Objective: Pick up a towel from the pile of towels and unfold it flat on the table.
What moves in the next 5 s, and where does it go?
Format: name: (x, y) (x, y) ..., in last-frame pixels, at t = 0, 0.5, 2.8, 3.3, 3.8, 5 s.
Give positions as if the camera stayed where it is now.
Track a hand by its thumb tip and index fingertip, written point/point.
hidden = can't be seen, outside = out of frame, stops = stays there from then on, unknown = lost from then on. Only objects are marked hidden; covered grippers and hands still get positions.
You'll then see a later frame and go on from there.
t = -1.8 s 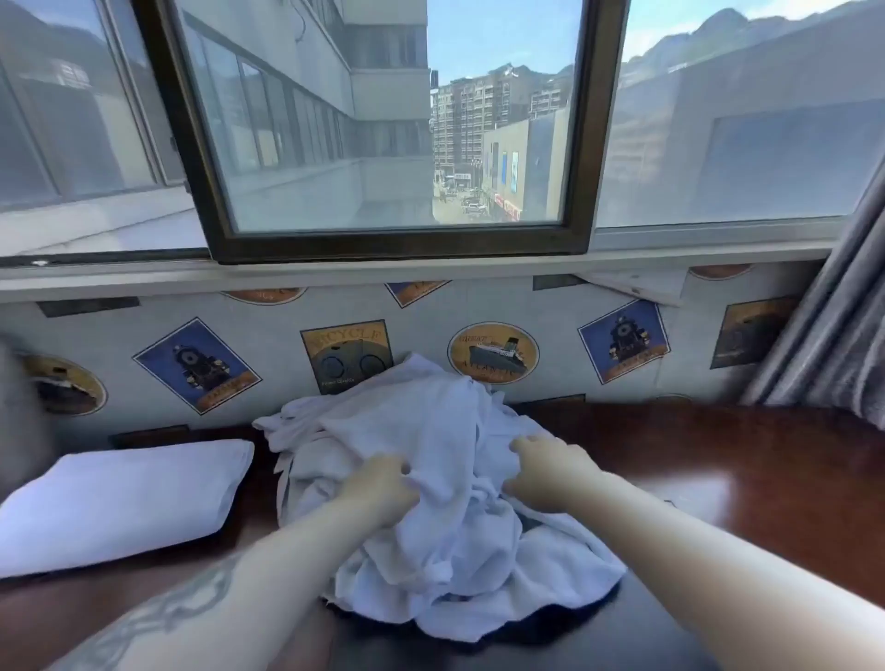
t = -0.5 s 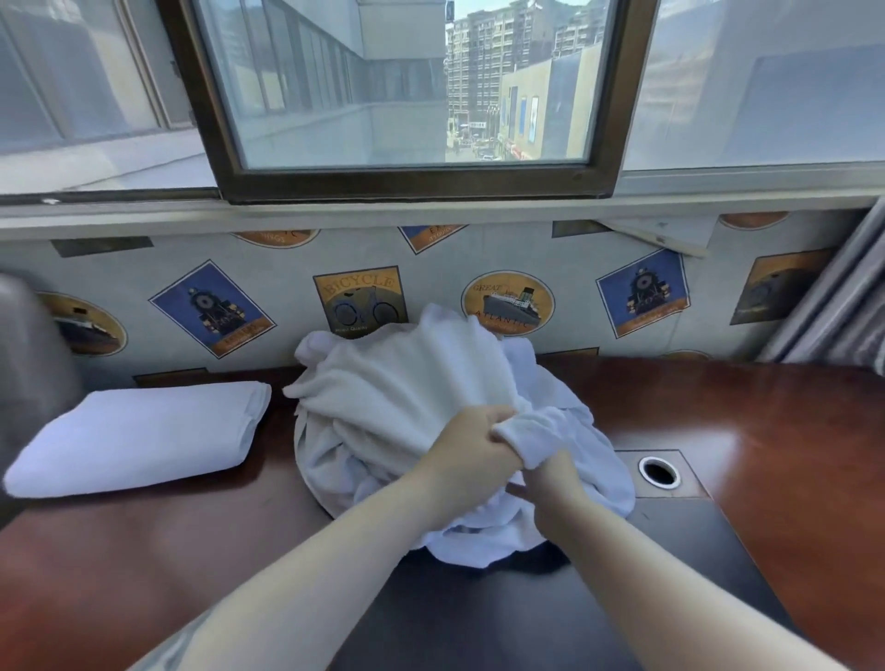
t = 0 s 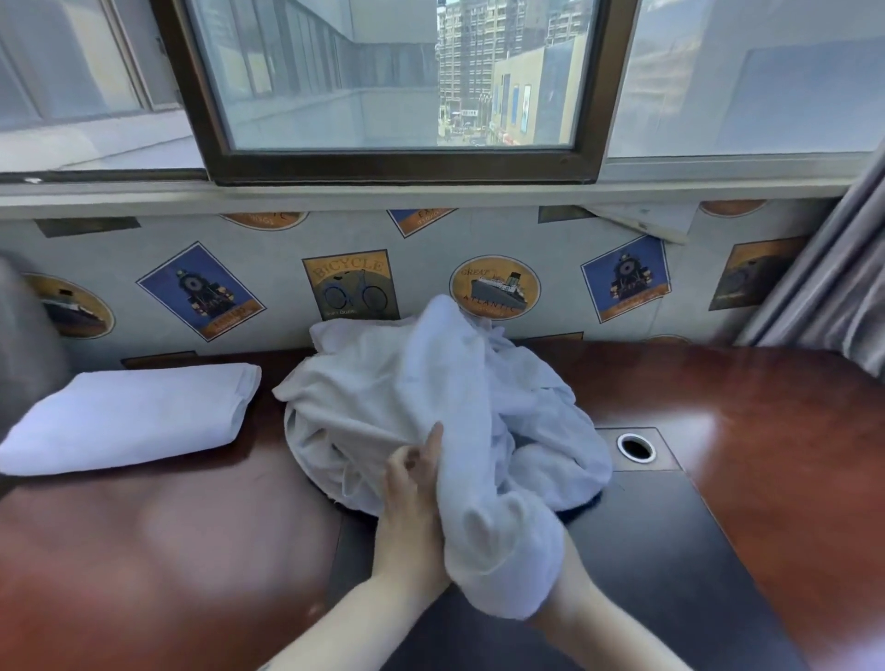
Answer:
pile of white towels: (442, 415) (442, 415) (442, 415) (434, 394) (436, 367) (436, 373)
large crumpled white towel: (432, 413) (441, 455) hidden (439, 635) (439, 635) outside

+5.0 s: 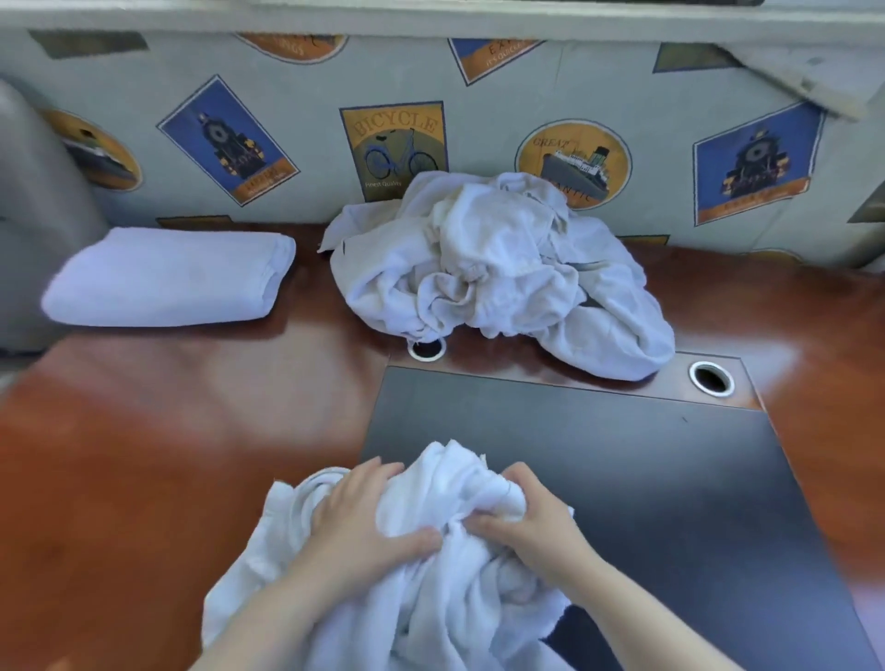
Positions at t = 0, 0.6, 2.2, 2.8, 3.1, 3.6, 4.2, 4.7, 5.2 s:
small white hand towel: hidden (665, 629) (665, 629) (665, 629) (665, 629) (665, 629) (727, 592) (643, 553) (590, 532)
large crumpled white towel: (415, 560) (477, 524) (376, 498) (324, 498) (353, 500) (461, 395) (496, 326) stops
crumpled white towel: hidden outside outside outside outside outside outside outside (501, 217)
left hand: (445, 543)/(411, 455) (399, 603)/(386, 620) (318, 575)/(368, 452) (251, 422)/(250, 425) (398, 582)/(376, 518) (431, 352)/(424, 348) (553, 536)/(565, 503) (562, 555)/(556, 559) (568, 487)/(558, 413)
right hand: (465, 522)/(498, 504) (660, 527)/(714, 495) (213, 433)/(180, 407) (387, 588)/(401, 590) (364, 490)/(373, 512) (507, 493)/(499, 483) (585, 568)/(610, 505) (697, 501)/(678, 501) (648, 481)/(603, 473)

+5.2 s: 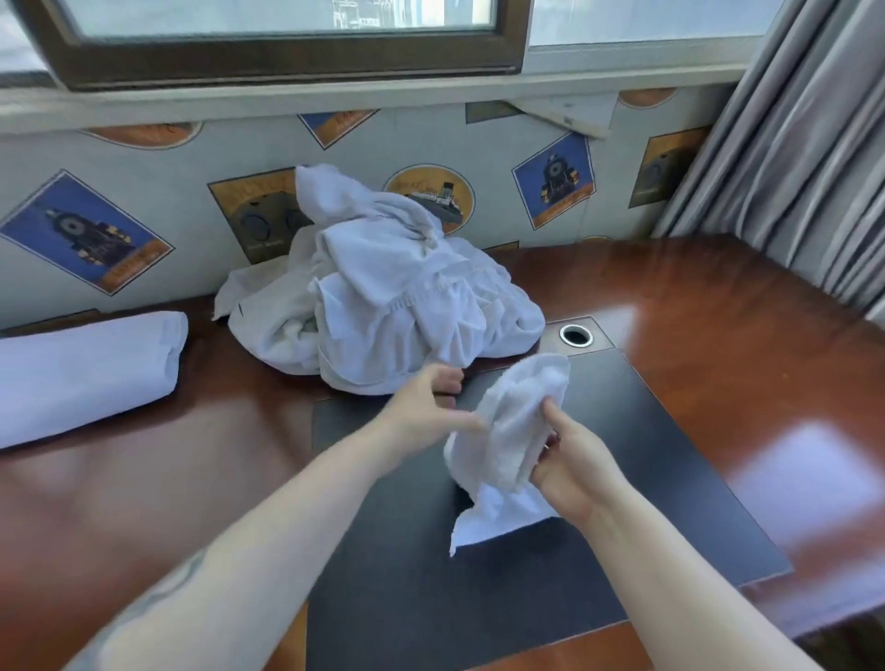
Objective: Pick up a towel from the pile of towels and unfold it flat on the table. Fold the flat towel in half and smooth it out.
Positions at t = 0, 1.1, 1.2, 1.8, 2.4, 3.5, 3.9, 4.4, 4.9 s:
small white hand towel: (509, 443) (461, 415) (452, 449) (439, 450) (434, 342) (406, 538) (406, 538) (406, 538) (433, 483)
left hand: (486, 419)/(465, 373) (283, 482)/(303, 472) (313, 559)/(329, 524) (305, 464)/(315, 462) (173, 356)/(188, 328) (383, 618)/(339, 565) (483, 539)/(459, 489) (549, 468)/(538, 423) (597, 472)/(596, 430)
right hand: (538, 397)/(510, 407) (652, 416)/(632, 413) (619, 459)/(611, 463) (542, 418)/(545, 428) (634, 317)/(618, 295) (433, 603)/(447, 542) (510, 519)/(528, 473) (595, 471)/(598, 433) (640, 511)/(660, 491)

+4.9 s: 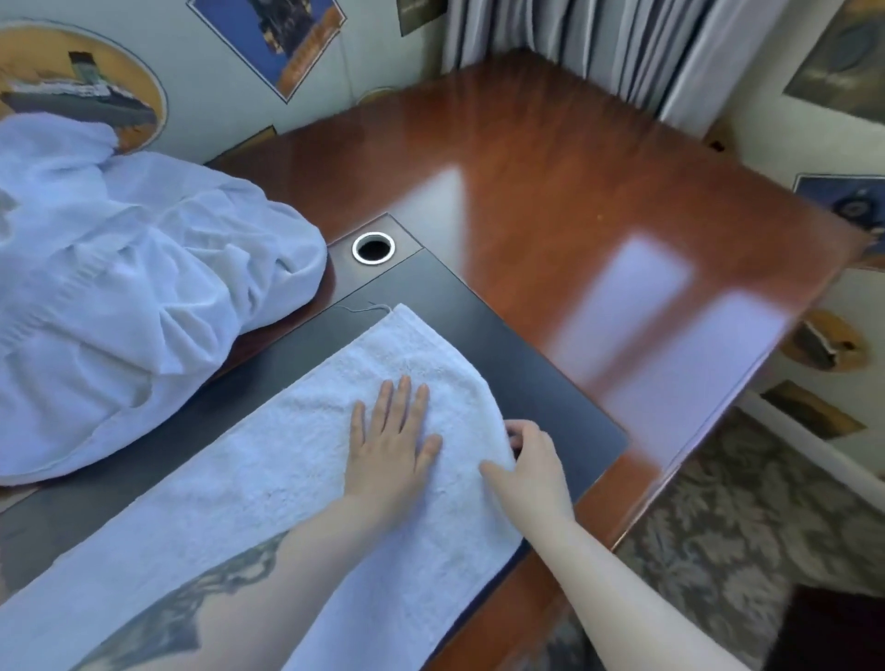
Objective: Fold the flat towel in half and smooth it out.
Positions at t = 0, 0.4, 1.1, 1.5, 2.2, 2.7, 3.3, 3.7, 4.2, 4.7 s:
small white hand towel: (235, 540) (242, 533) (281, 571) (281, 571) (281, 571) (281, 571) (345, 522) (337, 514) (174, 663) outside
left hand: (431, 429)/(417, 378) (370, 448)/(346, 396) (360, 464)/(337, 414) outside outside (388, 450)/(409, 411) (426, 312)/(441, 308) (411, 275)/(427, 284) (186, 382)/(212, 385) outside
right hand: (483, 462)/(499, 423) (495, 452)/(515, 444) (434, 443)/(434, 393) outside outside (509, 516)/(532, 476) (570, 463)/(574, 462) (605, 433)/(606, 422) (376, 647)/(363, 664) outside

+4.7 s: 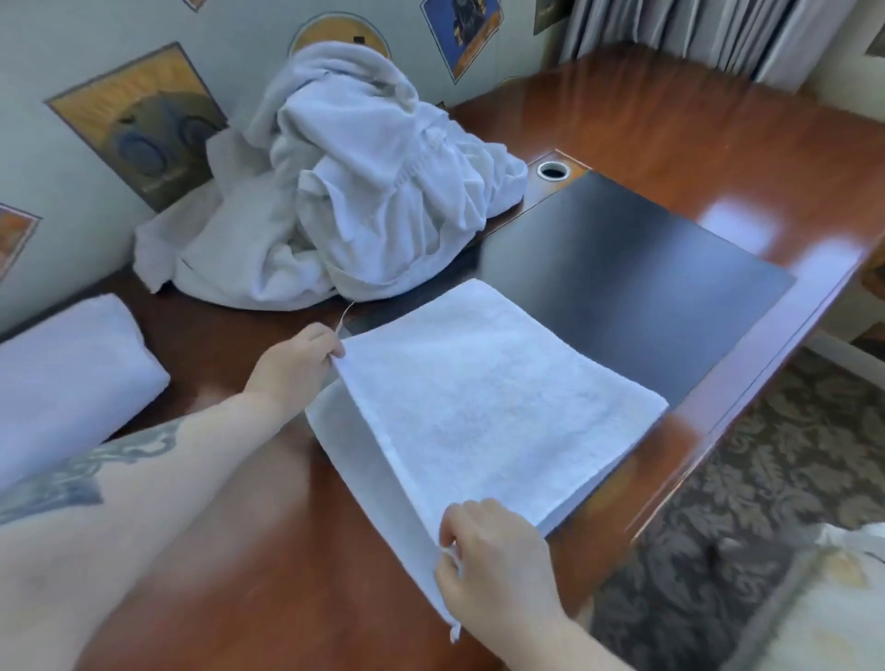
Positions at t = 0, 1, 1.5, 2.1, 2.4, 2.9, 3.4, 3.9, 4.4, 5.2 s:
small white hand towel: (491, 408) (464, 437) (468, 450) (458, 427) (451, 429) (462, 415) (460, 406) (479, 398) stops
left hand: (316, 361)/(329, 357) (284, 444)/(296, 445) (313, 396)/(328, 375) (422, 362)/(389, 337) (409, 352)/(386, 318) (455, 366)/(422, 344) (453, 360)/(419, 340) (434, 340)/(390, 329) (391, 391)/(350, 379) (469, 476)/(415, 458)
right hand: (449, 593)/(456, 565) (439, 609)/(433, 589) (493, 431)/(484, 421) (446, 297)/(431, 296) (475, 303)/(481, 299) (501, 297)/(515, 288) (514, 268)/(502, 259) (510, 348)/(480, 308) (492, 330)/(469, 291) (552, 361)/(538, 321)

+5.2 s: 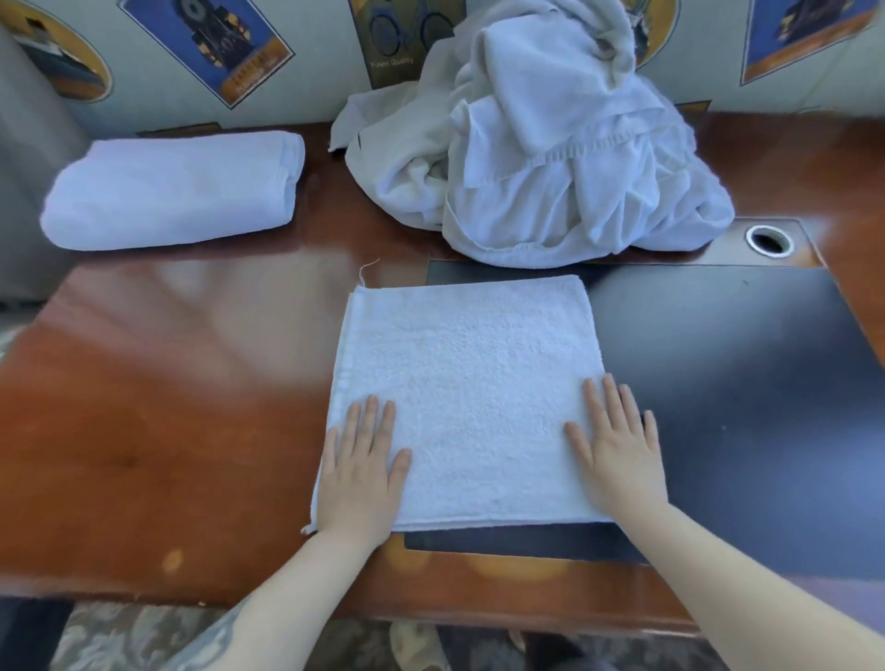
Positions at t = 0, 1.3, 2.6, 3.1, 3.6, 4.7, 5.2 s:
small white hand towel: (470, 401) (484, 437) (481, 365) (478, 358) (478, 358) (529, 406) (480, 390)
left hand: (403, 446)/(382, 399) (394, 537)/(390, 533) (408, 319)/(424, 323) (377, 298)/(399, 317) (437, 347)/(417, 308) (480, 423)/(489, 434) (394, 379)/(410, 360)
right hand: (571, 421)/(593, 376) (599, 533)/(600, 531) (569, 325)/(558, 331) (574, 323)/(566, 318) (565, 352)/(593, 317) (603, 425)/(602, 426) (605, 443)/(526, 401)

